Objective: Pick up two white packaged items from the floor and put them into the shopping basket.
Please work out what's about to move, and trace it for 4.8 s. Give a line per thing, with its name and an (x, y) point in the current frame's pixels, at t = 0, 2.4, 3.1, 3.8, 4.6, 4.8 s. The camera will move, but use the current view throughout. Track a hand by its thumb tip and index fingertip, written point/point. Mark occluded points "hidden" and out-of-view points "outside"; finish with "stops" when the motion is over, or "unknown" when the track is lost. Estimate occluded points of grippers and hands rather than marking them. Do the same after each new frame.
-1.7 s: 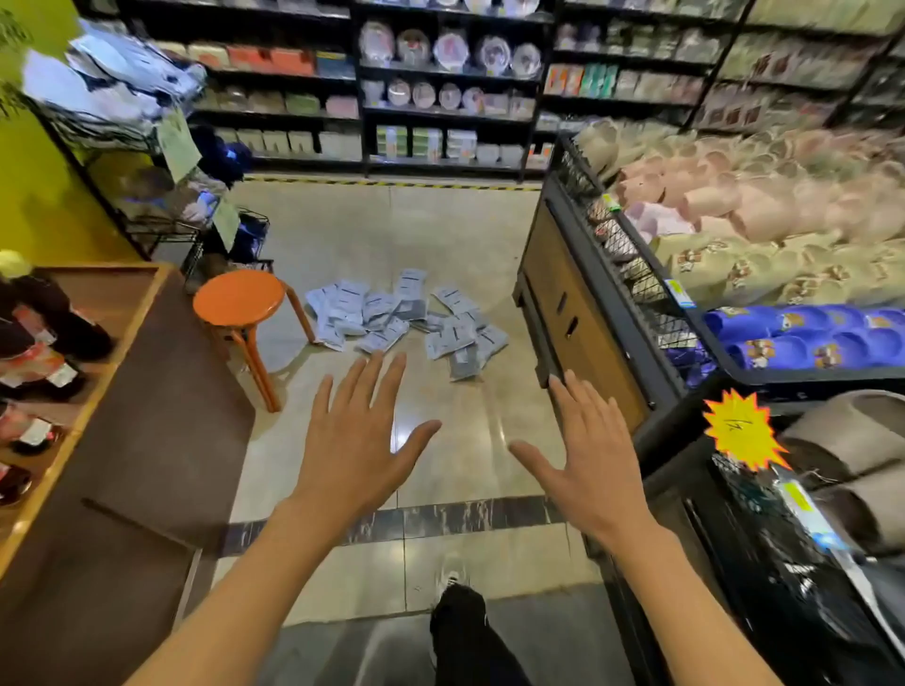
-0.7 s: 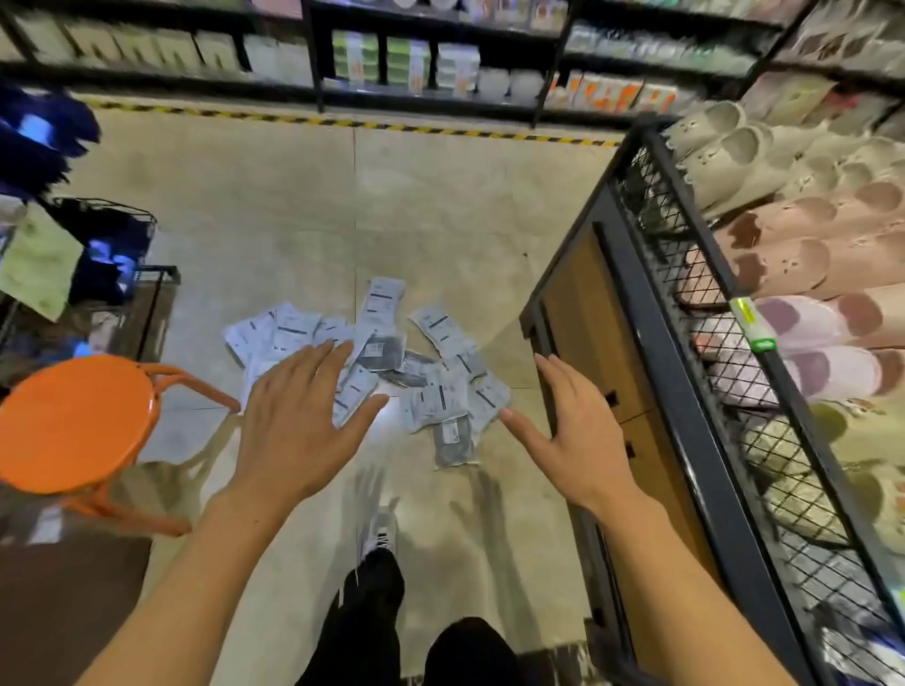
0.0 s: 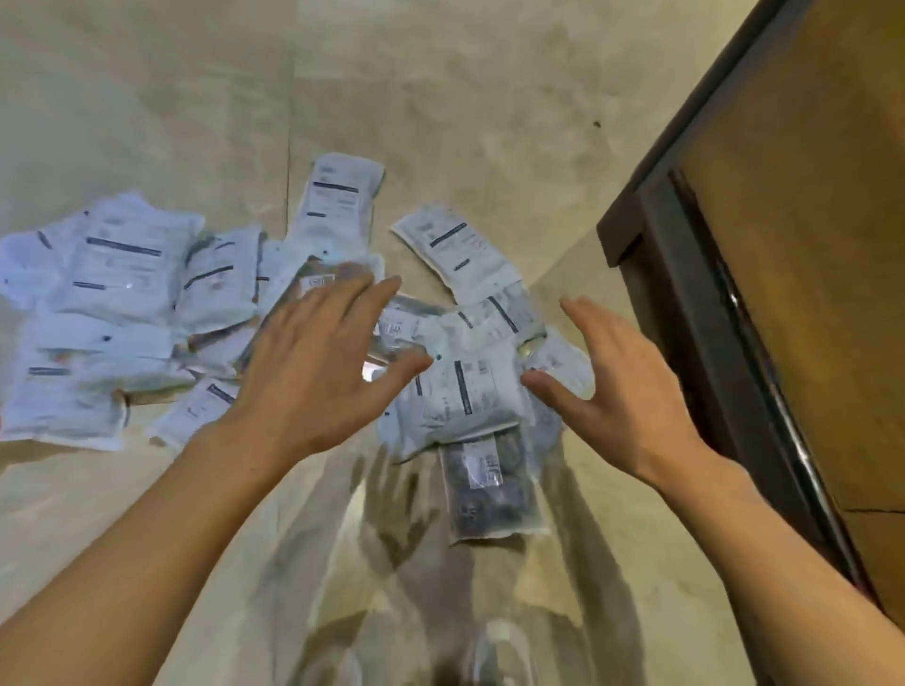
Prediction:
steel scourer packet with blue cloud label: (488, 481) (438, 410) (392, 385) hidden hidden hidden
white scourer packet with barcode label: (460, 396) (503, 438) (458, 448) hidden hidden hidden
left hand: (423, 350)/(384, 281) (458, 431)/(450, 423) (423, 405)/(394, 381) unknown
right hand: (525, 368)/(565, 297) (566, 393)/(557, 363) (490, 404)/(484, 382) unknown

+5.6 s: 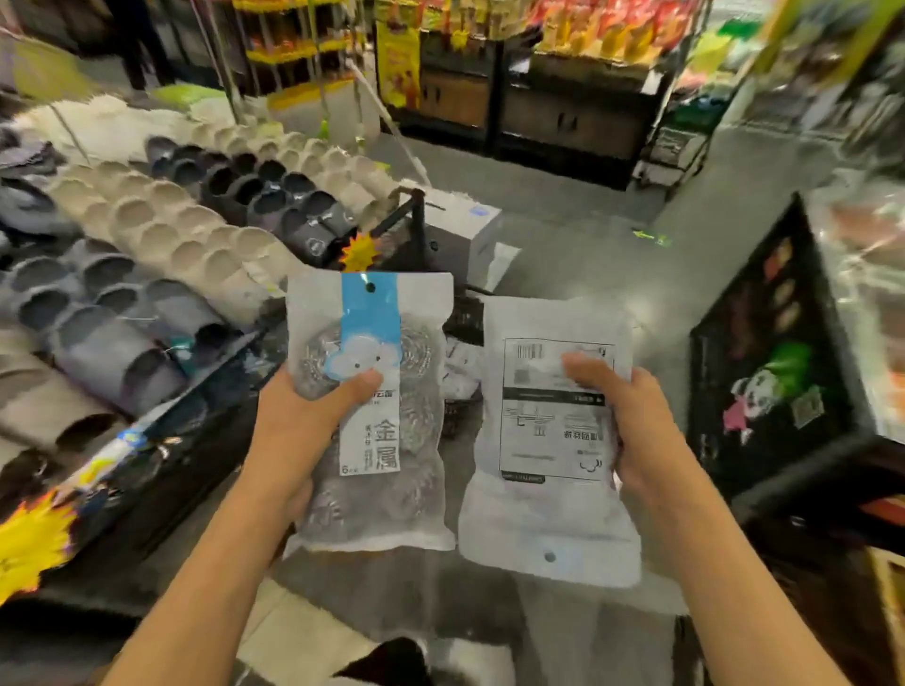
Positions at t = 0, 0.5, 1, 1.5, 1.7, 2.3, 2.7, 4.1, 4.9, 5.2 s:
steel scourer packet with blue cloud label: (371, 413) (551, 268) (558, 204) (488, 189) (476, 236) (449, 353) (446, 381) (504, 253) hidden hidden
white scourer packet with barcode label: (553, 436) (676, 317) (652, 222) (536, 162) (508, 188) (473, 325) (466, 355) (518, 236) hidden hidden
left hand: (378, 380)/(361, 352) (568, 229)/(556, 219) (568, 173)/(555, 165) (480, 183)/(454, 195) (467, 231)/(448, 246) (445, 345)/(433, 356) (442, 373)/(432, 381) (458, 254)/(421, 279) (469, 605)/outside outside
right hand: (565, 361)/(561, 354) (704, 243)/(696, 246) (665, 163)/(663, 168) (522, 147)/(514, 154) (489, 182)/(483, 188) (458, 318)/(453, 323) (447, 355)/(449, 352) (456, 231)/(417, 227) (348, 485)/(252, 507) outside

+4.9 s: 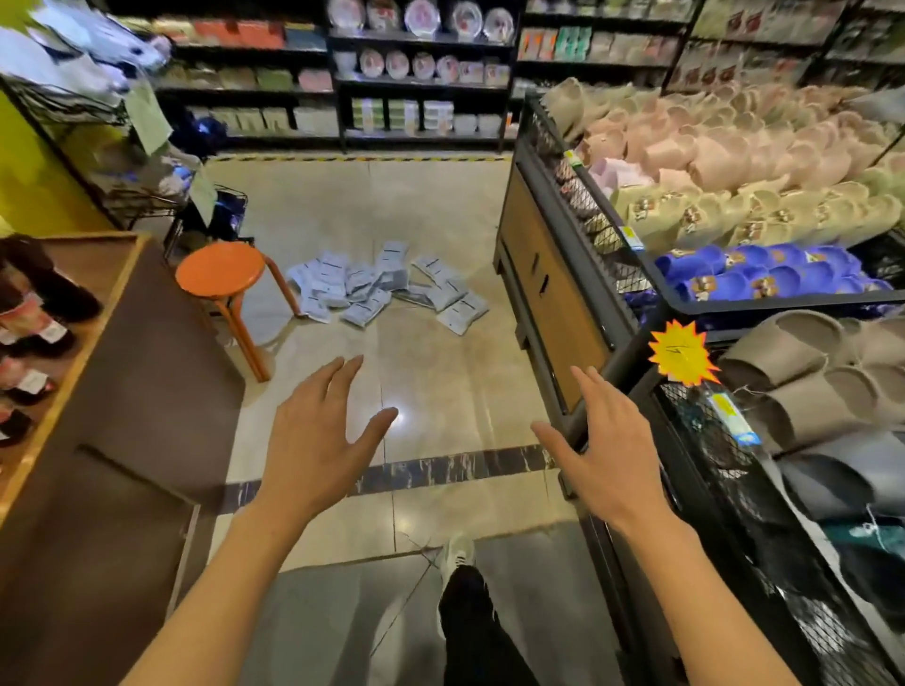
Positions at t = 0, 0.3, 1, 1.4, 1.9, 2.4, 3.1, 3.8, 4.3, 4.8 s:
white scourer packet with barcode label: (462, 313) (462, 313) (462, 313) (462, 313) (462, 313) (462, 313) (457, 314) (463, 291) (461, 280) (466, 195)
white scourer packet with barcode label: (445, 294) (445, 294) (445, 294) (445, 294) (445, 294) (445, 294) (445, 294) (444, 295) (435, 277) (428, 179)
left hand: (391, 406)/(357, 359) (413, 264)/(383, 248) (394, 126)/(378, 128) (409, 119)/(396, 115) (427, 165)/(419, 167) (437, 259)/(432, 256) (438, 272)/(434, 266) (448, 291)/(438, 285) (437, 275)/(436, 268) (431, 173)/(429, 171)
right hand: (536, 417)/(574, 366) (506, 258)/(527, 242) (452, 124)/(473, 122) (456, 117)/(473, 111) (466, 173)/(482, 171) (457, 271)/(470, 267) (460, 301)/(473, 312) (466, 285)/(470, 283) (464, 273)/(467, 272) (467, 189)/(473, 186)

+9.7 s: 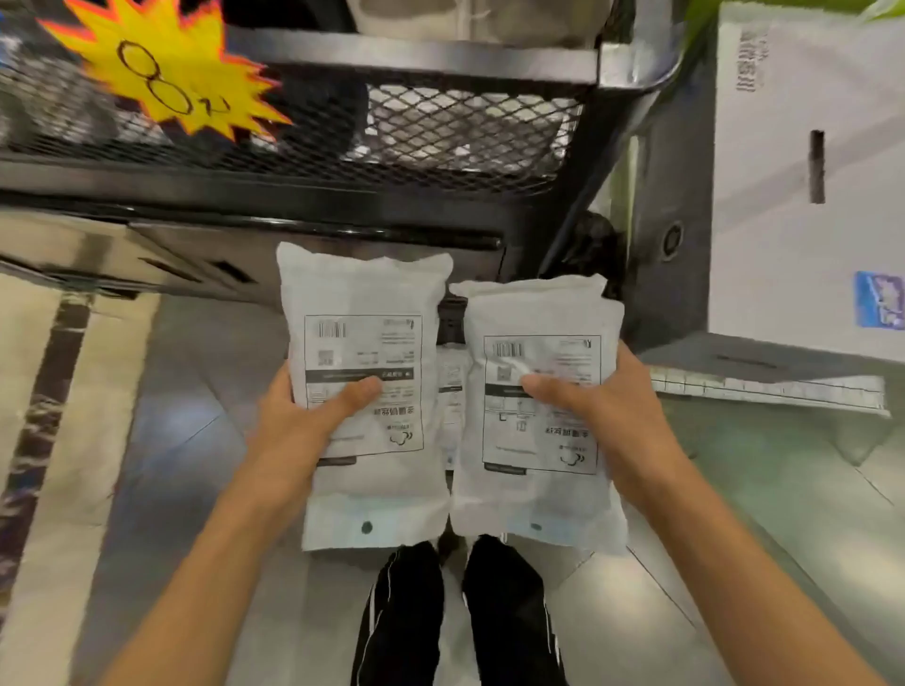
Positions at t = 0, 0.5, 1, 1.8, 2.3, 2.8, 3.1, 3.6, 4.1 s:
white scourer packet with barcode label: (537, 410) (478, 401) (478, 405) (482, 414) (482, 414) (482, 414) hidden hidden hidden
white scourer packet with barcode label: (369, 396) (393, 389) (401, 398) (410, 406) (410, 406) (410, 406) (410, 406) hidden hidden
left hand: (393, 389)/(360, 352) (399, 385)/(389, 363) (407, 393)/(400, 374) (426, 391)/(387, 363) (335, 350)/(308, 293) unknown
right hand: (526, 386)/(551, 341) (468, 390)/(479, 363) (477, 389)/(515, 351) (456, 371)/(489, 324) (381, 361)/(413, 277) unknown

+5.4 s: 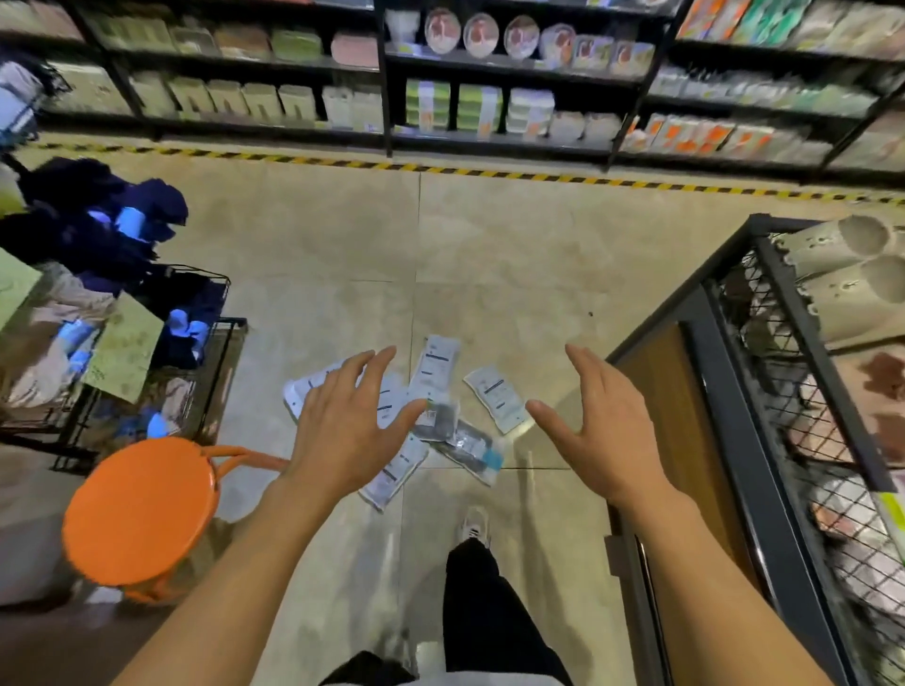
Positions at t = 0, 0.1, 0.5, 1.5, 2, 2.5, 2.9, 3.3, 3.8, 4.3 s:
clear-fronted steel scourer packet: (468, 448) (468, 448) (468, 448) (468, 448) (467, 452) (496, 428) (508, 411) (510, 408) (504, 386) (530, 333)
clear-fronted steel scourer packet: (434, 420) (434, 420) (434, 420) (434, 420) (434, 420) (434, 420) (437, 424) (455, 412) (444, 375) (450, 318)
left hand: (420, 401)/(390, 354) (437, 356)/(406, 321) (451, 327)/(431, 309) (433, 405)/(425, 388) (431, 409)/(424, 392) (442, 416)/(443, 395) (434, 431)/(436, 408) (461, 416)/(455, 401) (442, 359)/(437, 356) (454, 298)/(445, 296)
right hand: (529, 396)/(570, 344) (536, 358)/(569, 313) (527, 326)/(552, 300) (461, 429)/(472, 408) (457, 443)/(473, 436) (492, 426)/(504, 421) (509, 410)/(515, 401) (511, 406)/(519, 398) (504, 384)/(512, 375) (532, 324)/(539, 317)

